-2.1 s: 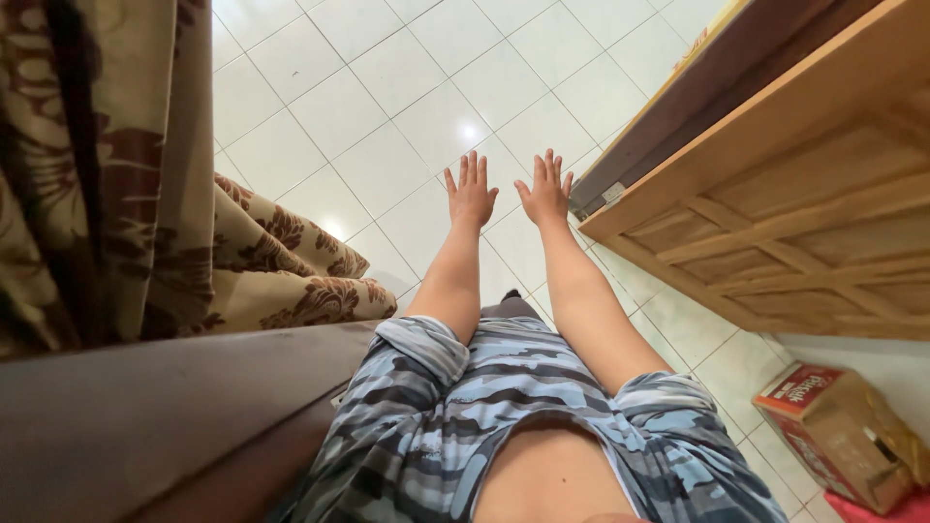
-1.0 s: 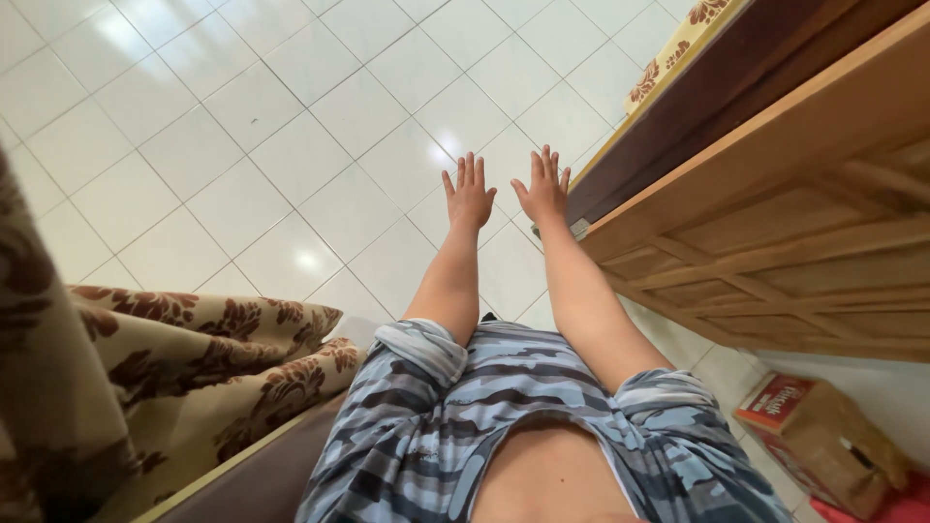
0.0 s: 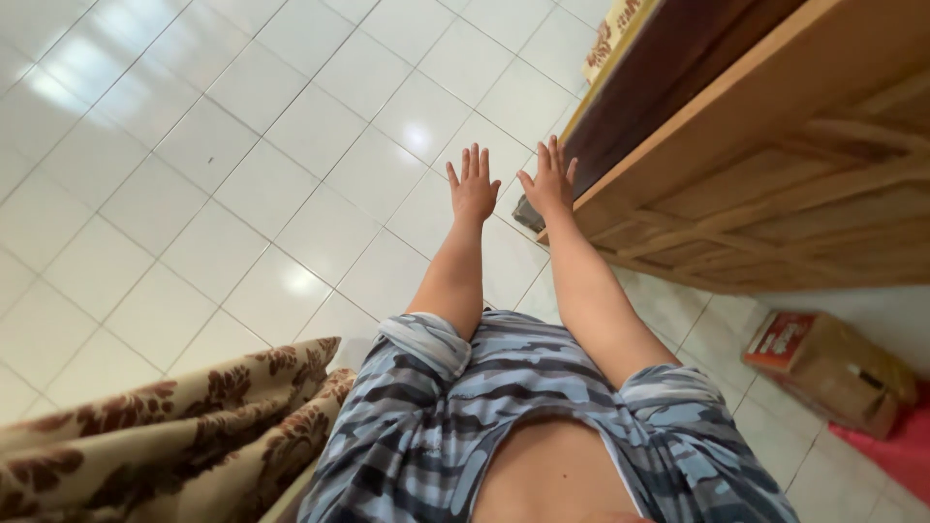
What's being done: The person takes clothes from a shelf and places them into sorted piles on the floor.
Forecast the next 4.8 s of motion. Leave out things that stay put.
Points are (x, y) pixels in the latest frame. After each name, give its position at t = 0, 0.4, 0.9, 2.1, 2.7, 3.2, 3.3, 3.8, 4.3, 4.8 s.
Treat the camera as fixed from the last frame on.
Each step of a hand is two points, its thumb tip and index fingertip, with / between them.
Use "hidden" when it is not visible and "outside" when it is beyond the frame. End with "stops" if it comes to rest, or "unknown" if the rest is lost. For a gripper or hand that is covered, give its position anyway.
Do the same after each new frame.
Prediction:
left hand: (499, 183)/(482, 148) (520, 171)/(509, 133) (528, 165)/(521, 127) (559, 182)/(563, 144) (586, 206)/(598, 169) (618, 232)/(635, 197) (622, 236)/(639, 200) (639, 251)/(656, 215) (669, 280)/(688, 244) (694, 309)/(717, 275)
right hand: (517, 173)/(540, 141) (541, 164)/(568, 134) (550, 159)/(580, 132) (584, 181)/(619, 164) (613, 209)/(653, 197) (646, 239)/(687, 231) (651, 242)/(692, 235) (668, 258)/(709, 250) (697, 292)/(734, 286) (730, 324)/(759, 325)

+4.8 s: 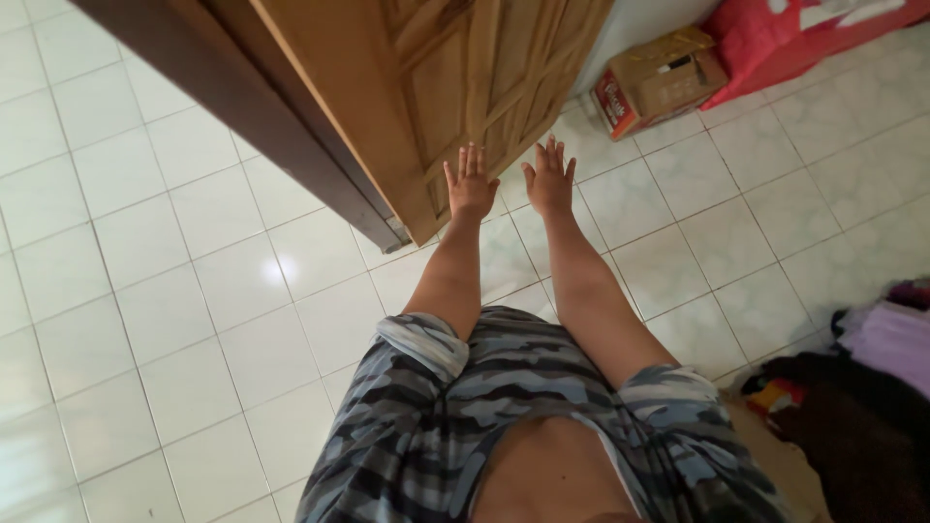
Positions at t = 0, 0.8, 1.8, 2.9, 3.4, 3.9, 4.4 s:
left hand: (498, 180)/(480, 145) (499, 157)/(492, 117) (508, 147)/(510, 107) (536, 145)/(542, 107) (570, 135)/(576, 98) (585, 136)/(593, 100) (604, 143)/(614, 107)
right hand: (523, 163)/(538, 140) (517, 139)/(545, 125) (524, 130)/(556, 122) (555, 134)/(588, 129) (592, 125)/(624, 118) (607, 127)/(639, 122) (628, 139)/(659, 134)

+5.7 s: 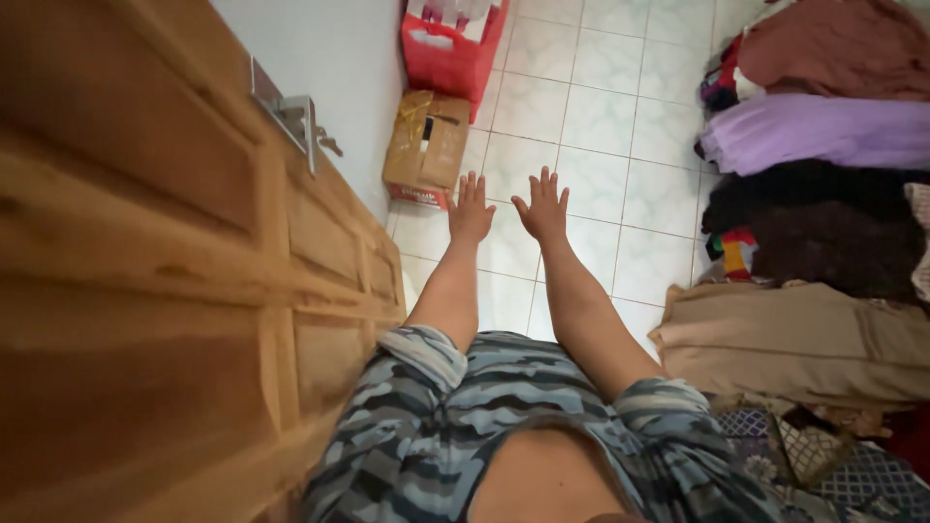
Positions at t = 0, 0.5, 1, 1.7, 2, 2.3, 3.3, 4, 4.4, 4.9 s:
left hand: (495, 206)/(481, 173) (495, 188)/(485, 152) (497, 182)/(490, 144) (505, 166)/(496, 128) (512, 148)/(502, 111) (525, 137)/(516, 102) (540, 124)/(531, 89) (547, 114)/(540, 78) (544, 89)/(537, 53) (537, 68)/(532, 31)
right hand: (511, 197)/(533, 174) (513, 177)/(536, 156) (514, 172)/(540, 150) (522, 157)/(546, 133) (528, 135)/(552, 109) (538, 124)/(561, 97) (558, 112)/(581, 84) (567, 105)/(590, 78) (562, 83)/(585, 57) (556, 65)/(580, 41)

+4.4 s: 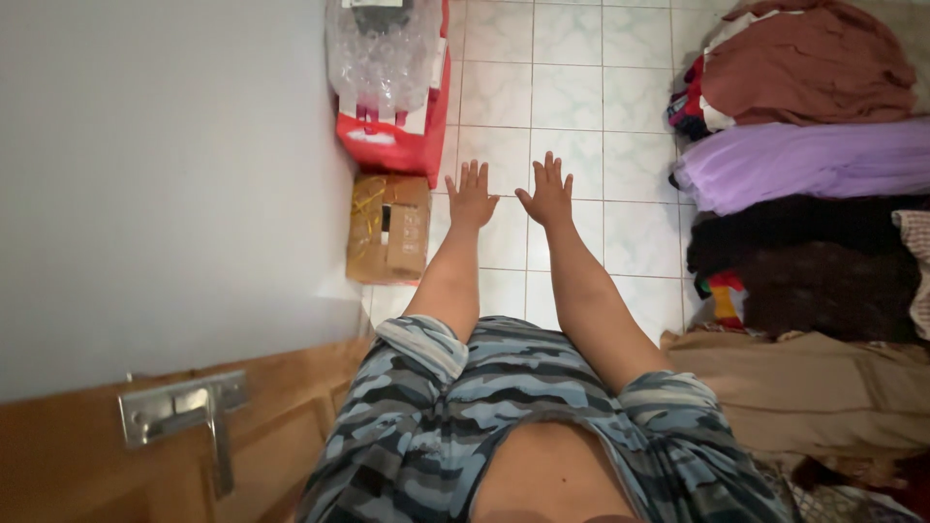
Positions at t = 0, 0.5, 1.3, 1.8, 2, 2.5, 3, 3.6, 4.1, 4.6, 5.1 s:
left hand: (497, 196)/(484, 159) (487, 170)/(475, 133) (474, 156)/(463, 120) (479, 151)/(465, 117) (484, 146)/(467, 115) (500, 119)/(481, 92) (507, 102)/(494, 73) (515, 97)/(500, 65) (517, 90)/(503, 57) (508, 55)/(494, 21) (500, 33)/outside
right hand: (515, 191)/(536, 159) (507, 167)/(529, 138) (496, 153)/(519, 125) (497, 149)/(519, 119) (500, 146)/(520, 117) (512, 118)/(531, 87) (526, 98)/(544, 63) (532, 89)/(549, 53) (534, 84)/(552, 49) (524, 49)/(543, 14) (515, 27)/outside

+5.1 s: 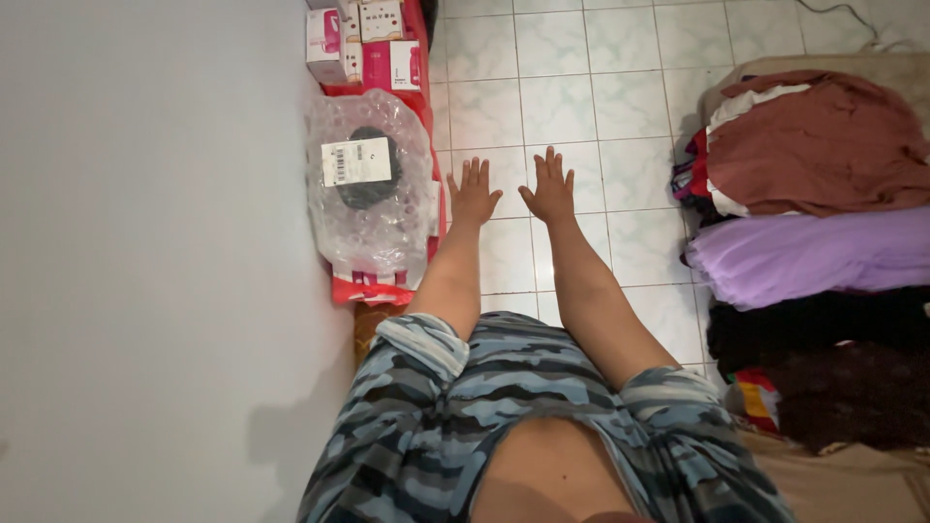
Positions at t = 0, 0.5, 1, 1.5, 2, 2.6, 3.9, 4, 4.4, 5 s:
left hand: (501, 191)/(485, 158) (494, 179)/(478, 144) (491, 178)/(475, 144) (491, 171)/(474, 138) (501, 157)/(484, 125) (522, 128)/(506, 96) (530, 98)/(514, 64) (530, 92)/(514, 58) (529, 63)/(513, 29) (512, 34)/outside
right hand: (519, 189)/(538, 154) (512, 176)/(531, 141) (509, 173)/(528, 138) (508, 165)/(525, 129) (518, 151)/(534, 116) (538, 123)/(554, 88) (546, 93)/(561, 57) (545, 86)/(562, 51) (544, 58)/(561, 21) (529, 29)/outside

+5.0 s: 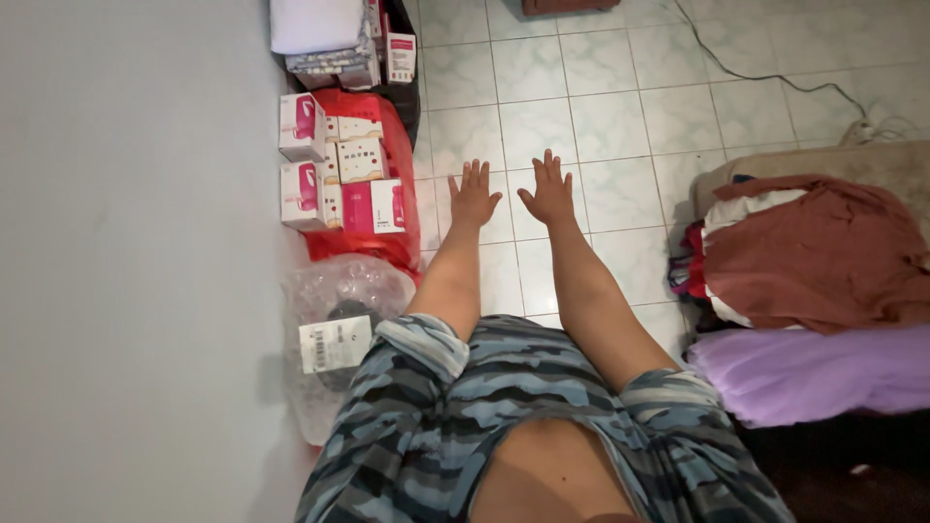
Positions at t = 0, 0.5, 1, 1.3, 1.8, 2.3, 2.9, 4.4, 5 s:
left hand: (502, 193)/(486, 159) (493, 183)/(478, 149) (489, 176)/(473, 143) (494, 166)/(476, 134) (508, 136)/(490, 104) (519, 122)/(503, 90) (533, 110)/(519, 79) (512, 41)/(503, 9) (510, 39)/(500, 7)
right hand: (519, 191)/(536, 156) (510, 181)/(528, 146) (505, 172)/(521, 137) (510, 163)/(525, 127) (525, 131)/(539, 95) (537, 118)/(551, 82) (551, 108)/(567, 73) (532, 42)/(551, 7) (529, 39)/(549, 5)

